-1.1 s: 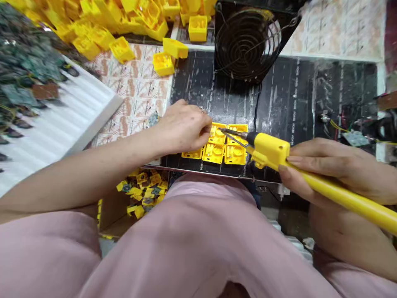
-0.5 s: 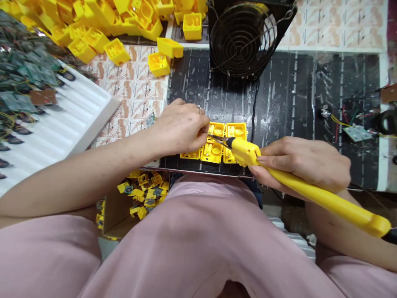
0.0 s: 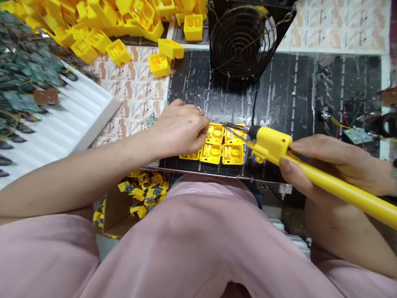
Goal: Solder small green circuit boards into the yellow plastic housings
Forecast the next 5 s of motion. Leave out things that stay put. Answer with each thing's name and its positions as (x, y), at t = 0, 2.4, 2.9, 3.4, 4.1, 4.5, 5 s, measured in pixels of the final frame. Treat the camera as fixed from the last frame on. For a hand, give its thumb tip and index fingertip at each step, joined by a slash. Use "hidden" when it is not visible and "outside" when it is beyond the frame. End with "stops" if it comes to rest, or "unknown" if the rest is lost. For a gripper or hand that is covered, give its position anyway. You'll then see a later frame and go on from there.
yellow soldering gun: (272, 146) (286, 137) (276, 151) (279, 179) (264, 178) (258, 177) (248, 175)
small wired circuit board: hidden hidden (226, 171) (220, 185) hidden hidden hidden
right hand: (275, 159)/(279, 146) (282, 155)/(326, 127) (231, 185)/(235, 187) (237, 187)/(237, 206) unknown

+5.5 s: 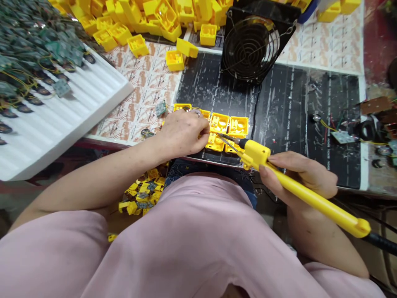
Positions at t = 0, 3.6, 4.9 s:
yellow soldering gun: (256, 155) (294, 156) (249, 161)
left hand: (203, 132)/(200, 135) (202, 136)/(202, 142) (206, 137)/(197, 143)
right hand: (256, 164)/(265, 164) (302, 160)/(321, 149) (255, 177)/(262, 179)

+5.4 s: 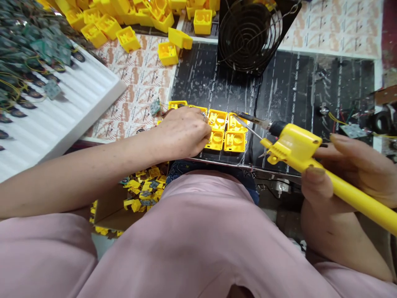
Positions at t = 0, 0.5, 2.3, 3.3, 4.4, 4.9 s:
yellow soldering gun: (296, 148) (258, 168) (280, 116) (224, 109) (248, 92) (246, 121)
left hand: (204, 135)/(194, 143) (203, 135)/(194, 142) (223, 160)/(228, 120) (64, 90)/(58, 92) (182, 104)/(202, 110) (192, 124)/(196, 127)
right hand: (291, 163)/(332, 136) (261, 180)/(272, 166) (250, 151)/(251, 141) (209, 155)/(210, 129) (208, 133)/(216, 126) unknown

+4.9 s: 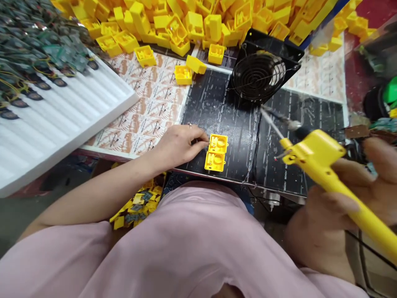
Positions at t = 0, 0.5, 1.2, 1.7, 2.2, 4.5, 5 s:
yellow soldering gun: (263, 149) (258, 165) (267, 161) (267, 156) (256, 155) (296, 146) (272, 150)
small wired circuit board: hidden hidden hidden hidden hidden (242, 168) (231, 166)
left hand: (203, 141)/(205, 143) (205, 143)/(202, 145) (209, 145)/(203, 145) (208, 143)/(206, 142) (210, 135)/(206, 139) (248, 164)/(236, 170) (249, 153)/(245, 155)

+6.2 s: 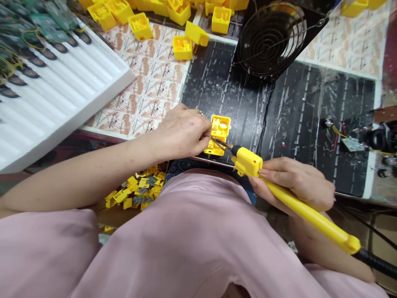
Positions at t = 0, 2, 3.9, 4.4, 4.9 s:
yellow soldering gun: (248, 163) hidden hidden (315, 130) (286, 99)
yellow plastic housing: hidden hidden hidden (192, 102) (196, 110)

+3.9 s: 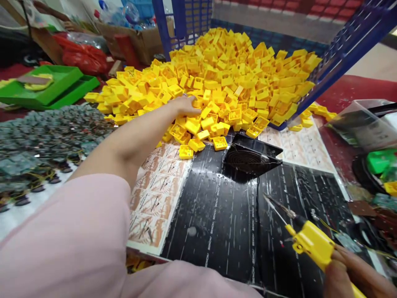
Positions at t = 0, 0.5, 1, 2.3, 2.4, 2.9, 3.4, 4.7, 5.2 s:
yellow soldering gun: hidden (310, 251) (275, 225) (218, 221) (219, 222) (253, 224) hidden (240, 232) (239, 234)
yellow plastic housing: hidden (185, 215) (187, 217) (185, 233) (184, 234) (193, 236) (195, 248) stops
yellow plastic housing: hidden (216, 224) (216, 224) (213, 253) (212, 253) (240, 250) hidden (230, 268) (230, 268)
yellow plastic housing: hidden (193, 190) (196, 198) hidden hidden (211, 263) stops
brown-backed wired circuit board: hidden hidden hidden hidden hidden hidden hidden (101, 172) (113, 160)

